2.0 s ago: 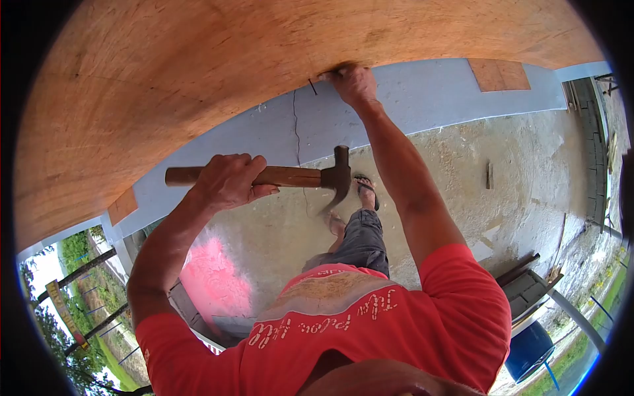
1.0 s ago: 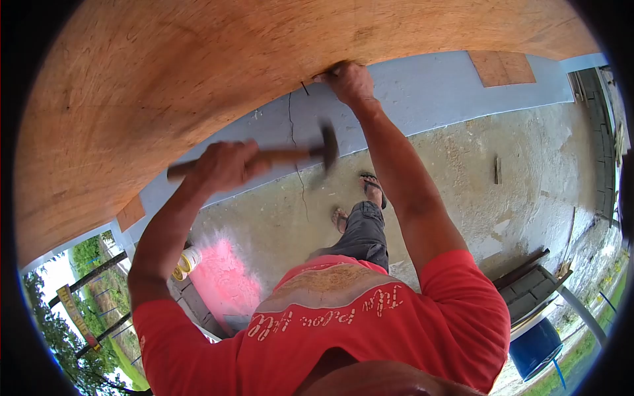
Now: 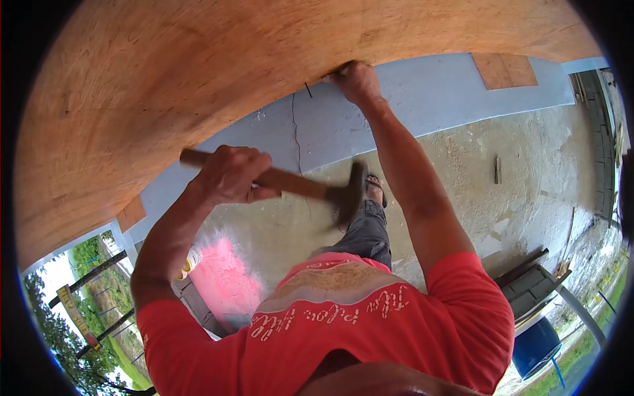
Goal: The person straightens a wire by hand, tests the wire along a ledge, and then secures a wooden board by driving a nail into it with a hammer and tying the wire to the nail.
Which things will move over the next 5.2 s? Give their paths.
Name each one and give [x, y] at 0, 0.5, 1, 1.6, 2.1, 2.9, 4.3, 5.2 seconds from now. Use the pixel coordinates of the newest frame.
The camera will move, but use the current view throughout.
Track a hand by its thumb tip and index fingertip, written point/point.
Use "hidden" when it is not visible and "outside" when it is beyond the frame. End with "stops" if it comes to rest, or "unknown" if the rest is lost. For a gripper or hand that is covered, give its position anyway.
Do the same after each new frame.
claw hammer with wooden handle: [290, 181] [263, 132] [271, 160] [198, 184] stops
thin dark wire: [298, 147] [298, 147] [298, 147] [298, 147] [298, 147] [339, 144] [305, 150] [235, 118]
left hand: [276, 190]/[257, 168] [264, 146]/[243, 137] [262, 174]/[245, 162] [272, 166]/[262, 141] [281, 129]/[248, 123] [325, 177]/[342, 178] [304, 194]/[299, 197] [223, 120]/[221, 136]
right hand: [329, 77]/[337, 72] [329, 74]/[338, 70] [330, 77]/[339, 71] [334, 109]/[336, 106] [328, 183]/[329, 175] [322, 106]/[326, 106] [325, 74]/[334, 74] [323, 72]/[332, 72]

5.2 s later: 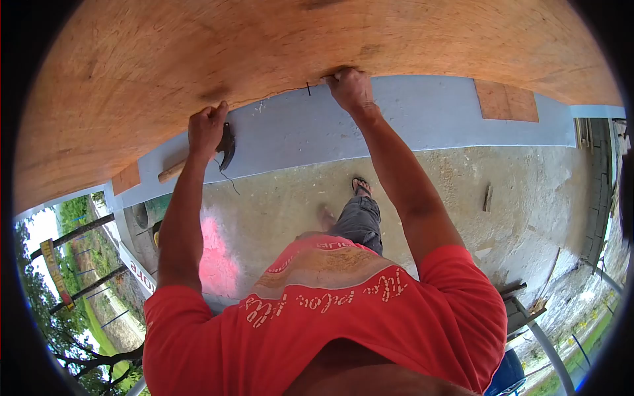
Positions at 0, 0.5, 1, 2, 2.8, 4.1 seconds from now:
thin dark wire: [238, 106] [250, 121] [259, 124] [281, 132] [246, 99] [279, 85]
left hand: [227, 106]/[222, 121] [244, 124]/[235, 135] [344, 178]/[336, 177] [264, 156]/[266, 154] [233, 99]/[239, 107] [242, 79]/[240, 82]
right hand: [326, 77]/[335, 78] [304, 95]/[335, 72] [313, 100]/[333, 75] [305, 96]/[328, 81] [305, 91]/[304, 107] [300, 88]/[304, 85]

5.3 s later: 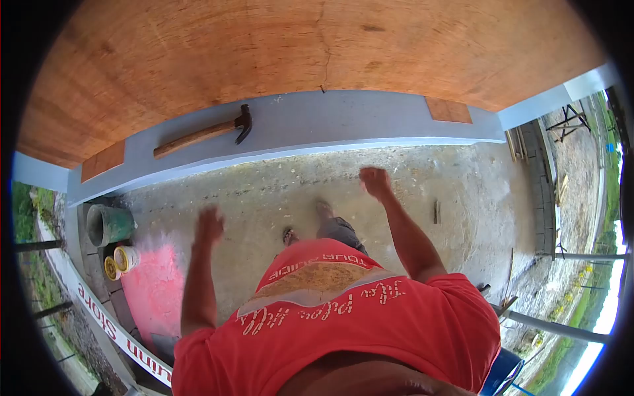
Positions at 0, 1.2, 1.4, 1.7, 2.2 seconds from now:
claw hammer with wooden handle: [209, 133] [233, 238] [238, 253] [239, 254] [252, 260]

